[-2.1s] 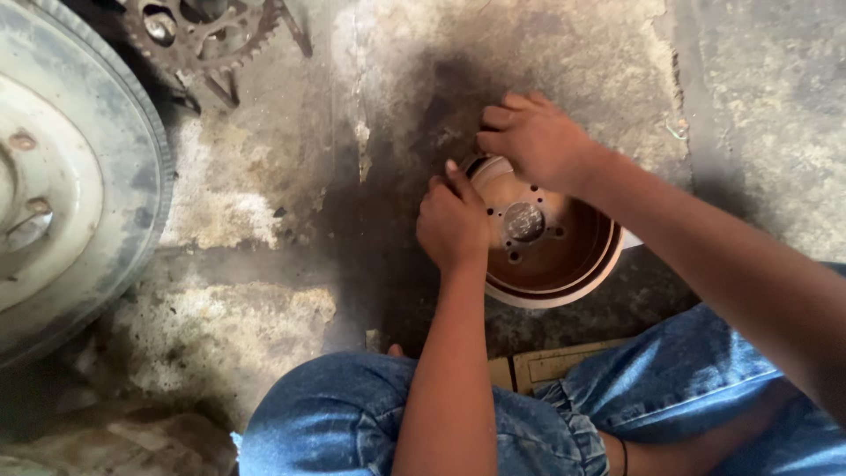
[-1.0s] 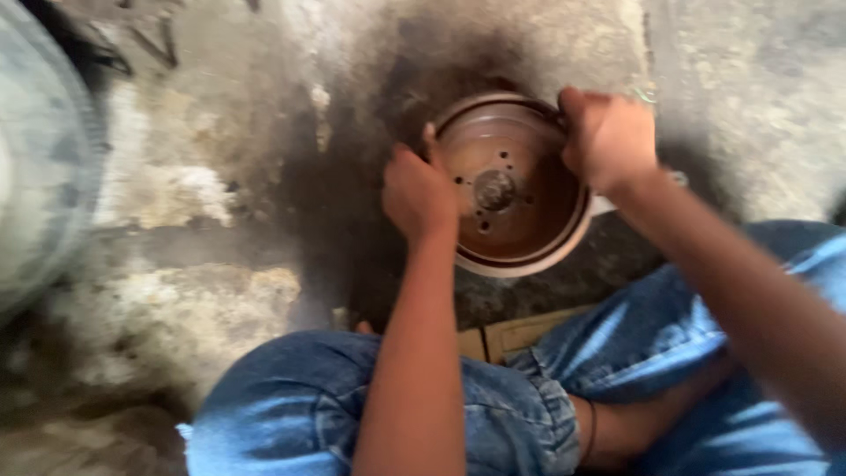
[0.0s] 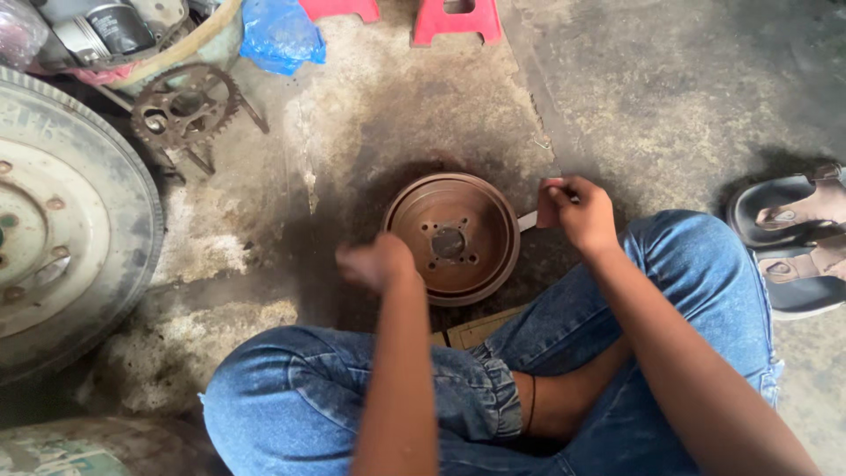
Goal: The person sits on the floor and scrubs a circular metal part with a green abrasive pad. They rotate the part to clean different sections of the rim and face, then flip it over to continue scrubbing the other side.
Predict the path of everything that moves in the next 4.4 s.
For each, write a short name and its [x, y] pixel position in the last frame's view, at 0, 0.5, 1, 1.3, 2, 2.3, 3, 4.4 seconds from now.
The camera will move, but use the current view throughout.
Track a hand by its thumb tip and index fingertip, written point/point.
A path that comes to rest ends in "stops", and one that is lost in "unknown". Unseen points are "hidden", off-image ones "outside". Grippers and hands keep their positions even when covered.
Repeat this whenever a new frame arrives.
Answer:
rusty round metal brake drum: [451, 239] [451, 236] [449, 222] [456, 215] [452, 217] [451, 218] stops
reddish-brown piece of sandpaper: [547, 205] [527, 222] [523, 166] [484, 151] hidden hidden [516, 187] hidden
left hand: [381, 240]/[343, 239] [400, 197]/[382, 202] [390, 191]/[382, 200] [394, 186]/[389, 197] [392, 189]/[386, 201] [392, 191]/[382, 199] [395, 206]/[392, 210] [397, 202]/[387, 205]
right hand: [551, 189]/[552, 182] [533, 209]/[521, 220] [526, 157]/[523, 161] [477, 142]/[476, 138] [482, 166]/[475, 157] [510, 209]/[513, 202] [510, 180]/[516, 174] [504, 250]/[504, 236]

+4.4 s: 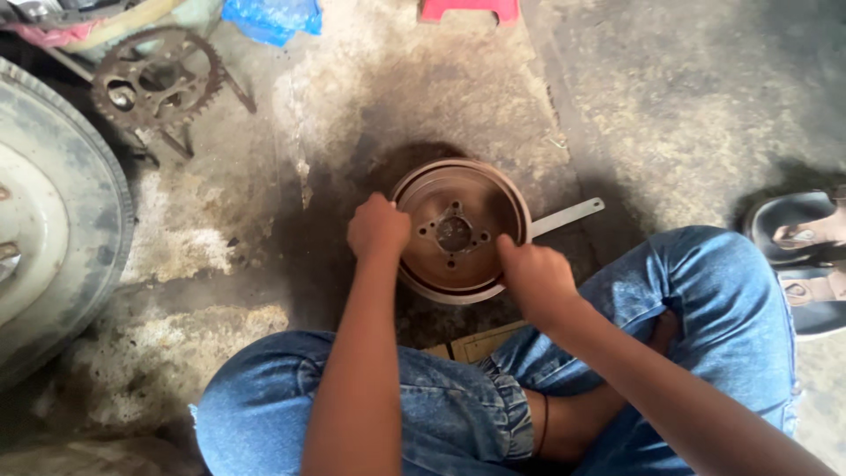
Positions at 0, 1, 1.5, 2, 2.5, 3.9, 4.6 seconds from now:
rusty round metal brake drum: [457, 230] [459, 228] [453, 235] [460, 240] [458, 231] [450, 218] [446, 212]
reddish-brown piece of sandpaper: hidden hidden [499, 289] [496, 179] hidden [499, 143] hidden
left hand: [395, 206]/[383, 208] [398, 216]/[382, 208] [397, 215]/[381, 210] [394, 208]/[381, 214] [397, 197]/[388, 205] [381, 215]/[375, 231] [385, 205]/[363, 204]
right hand: [511, 263]/[512, 247] [494, 180]/[487, 169] [497, 279]/[509, 272] [497, 177]/[494, 166] [481, 168]/[476, 162] [513, 134]/[496, 131] [467, 154]/[486, 143]

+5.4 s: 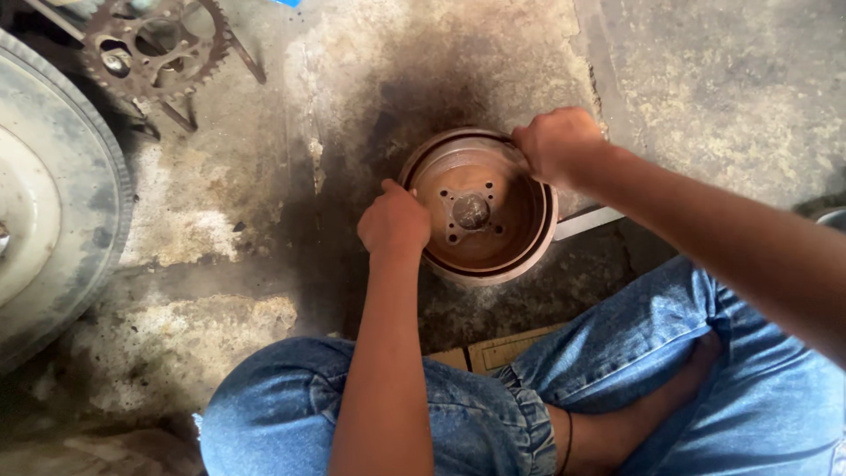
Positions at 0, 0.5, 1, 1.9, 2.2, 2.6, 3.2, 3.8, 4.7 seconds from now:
rusty round metal brake drum: [477, 206] [471, 208] [468, 209] [452, 211] [442, 201] [444, 201] [447, 200] [444, 205] [446, 226]
reddish-brown piece of sandpaper: hidden hidden [525, 269] hidden hidden [470, 124] [479, 131] hidden hidden
left hand: [413, 191]/[391, 192] [414, 195]/[386, 188] [408, 211]/[380, 202] [394, 178]/[365, 185] [384, 174]/[354, 183] [383, 176]/[358, 183] [383, 176]/[357, 181] [381, 189]/[364, 203] [363, 162]/[361, 190]
right hand: [529, 165]/[535, 150] [547, 226]/[559, 227] [542, 241]/[553, 249] [498, 141]/[500, 135] [485, 141]/[494, 123] [465, 127]/[476, 122] [486, 143]/[496, 126] [505, 248]/[520, 250] [461, 158]/[450, 151]

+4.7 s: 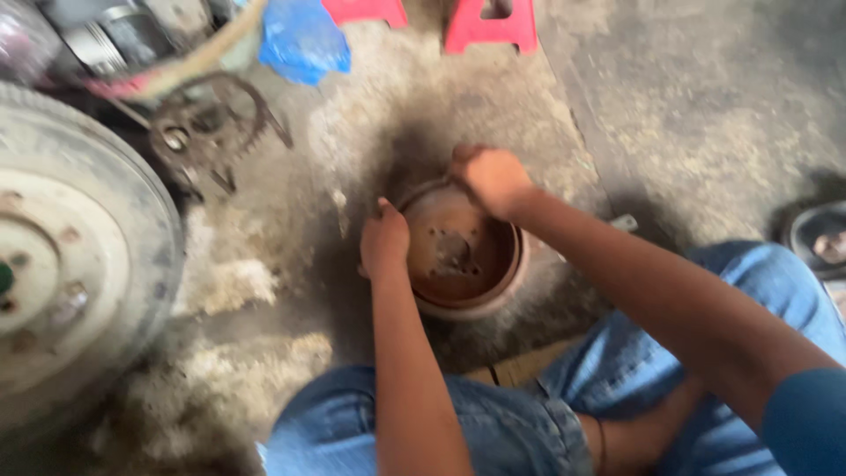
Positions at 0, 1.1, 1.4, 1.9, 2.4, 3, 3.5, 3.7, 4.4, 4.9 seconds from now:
rusty round metal brake drum: [459, 247] [459, 251] [461, 262] [455, 232] [458, 227] [459, 227] [460, 246] [457, 248] [474, 248] [477, 186]
reddish-brown piece of sandpaper: hidden hidden [510, 315] [549, 259] [498, 168] [494, 173] [531, 250] [470, 326] [623, 258] [623, 258]
left hand: [380, 200]/[379, 225] [421, 233]/[377, 225] [415, 254]/[372, 238] [404, 239]/[388, 261] [409, 226]/[373, 215] [414, 225]/[379, 219] [408, 231]/[376, 222] [414, 234]/[380, 222] [400, 202]/[392, 237] [420, 180]/[402, 180]
right hand: [463, 185]/[453, 180] [517, 251]/[523, 236] [516, 292]/[525, 287] [563, 241]/[564, 244] [501, 170]/[500, 163] [491, 174]/[499, 163] [521, 241]/[524, 238] [473, 314]/[491, 303] [578, 221]/[555, 191] [543, 181]/[542, 174]

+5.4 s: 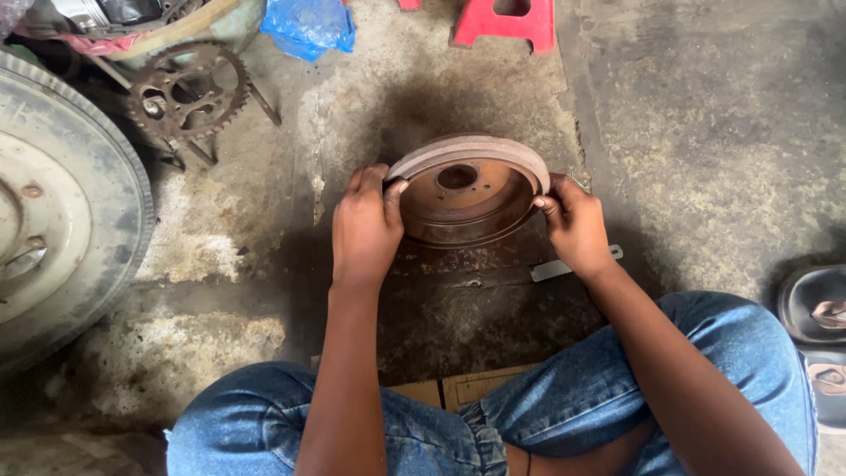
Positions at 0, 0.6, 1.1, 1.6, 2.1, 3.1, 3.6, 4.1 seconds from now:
rusty round metal brake drum: [465, 190] [477, 192] [460, 190] [469, 186] [495, 181] [481, 281] [484, 266] [483, 287]
left hand: [396, 183]/[383, 169] [428, 189]/[399, 173] [385, 207]/[370, 189] [405, 200]/[379, 180] [413, 166]/[397, 179] [401, 243]/[420, 273] [400, 250]/[415, 265] [405, 258]/[419, 272]
right hand: [533, 196]/[538, 180] [531, 208]/[541, 187] [529, 209]/[542, 177] [536, 199]/[552, 173] [563, 209]/[568, 170] [555, 237]/[528, 244] [556, 221]/[536, 233] [549, 232]/[530, 243]

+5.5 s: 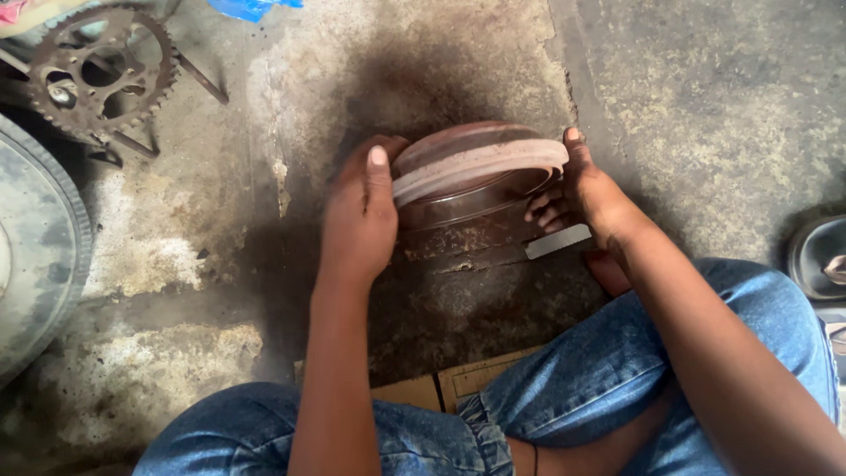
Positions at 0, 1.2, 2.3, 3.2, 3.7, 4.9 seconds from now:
rusty round metal brake drum: [476, 175] [389, 172] [376, 181] [364, 187] [384, 193] [465, 203]
reddish-brown piece of sandpaper: [607, 272] [607, 272] [598, 271] [598, 259] [598, 247] [589, 178]
left hand: [376, 151]/[385, 140] [314, 145]/[321, 162] [316, 145]/[318, 168] [273, 161]/[300, 183] [305, 167]/[316, 176] [453, 204]/[425, 164]
right hand: [578, 129]/[533, 187] [626, 252]/[653, 248] [594, 264]/[615, 250] [589, 256]/[613, 231] [590, 243]/[596, 233] [567, 185]/[562, 180]

